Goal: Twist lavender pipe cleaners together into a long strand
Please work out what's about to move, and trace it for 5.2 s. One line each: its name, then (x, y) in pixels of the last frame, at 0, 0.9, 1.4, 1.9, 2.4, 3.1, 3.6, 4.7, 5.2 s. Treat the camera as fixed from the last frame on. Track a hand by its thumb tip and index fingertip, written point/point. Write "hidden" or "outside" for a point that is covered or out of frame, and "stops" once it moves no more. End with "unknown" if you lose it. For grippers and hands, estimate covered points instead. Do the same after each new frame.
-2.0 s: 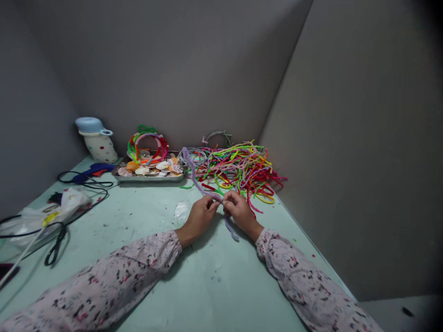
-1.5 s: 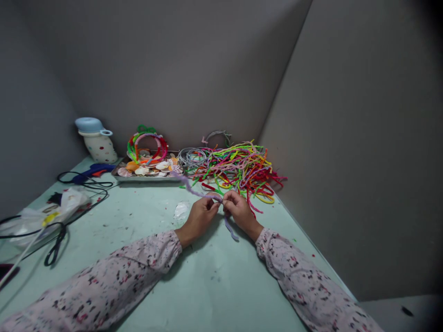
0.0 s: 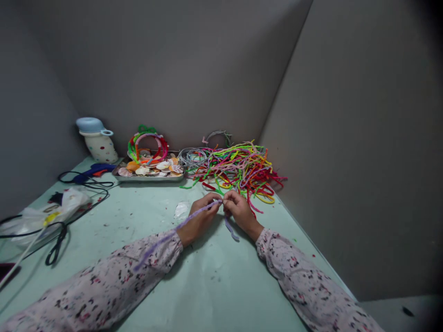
lavender pipe cleaner strand: (215, 204) (214, 206) (214, 206) (210, 199) (210, 196) (212, 197) (212, 198) stops
left hand: (219, 204)/(223, 203) (220, 205)/(222, 204) (223, 205)/(224, 203) (215, 199)/(215, 201) (214, 196)/(207, 188) (214, 195)/(211, 205) (216, 197)/(212, 205) (216, 197)/(214, 202) (217, 199)/(216, 202)

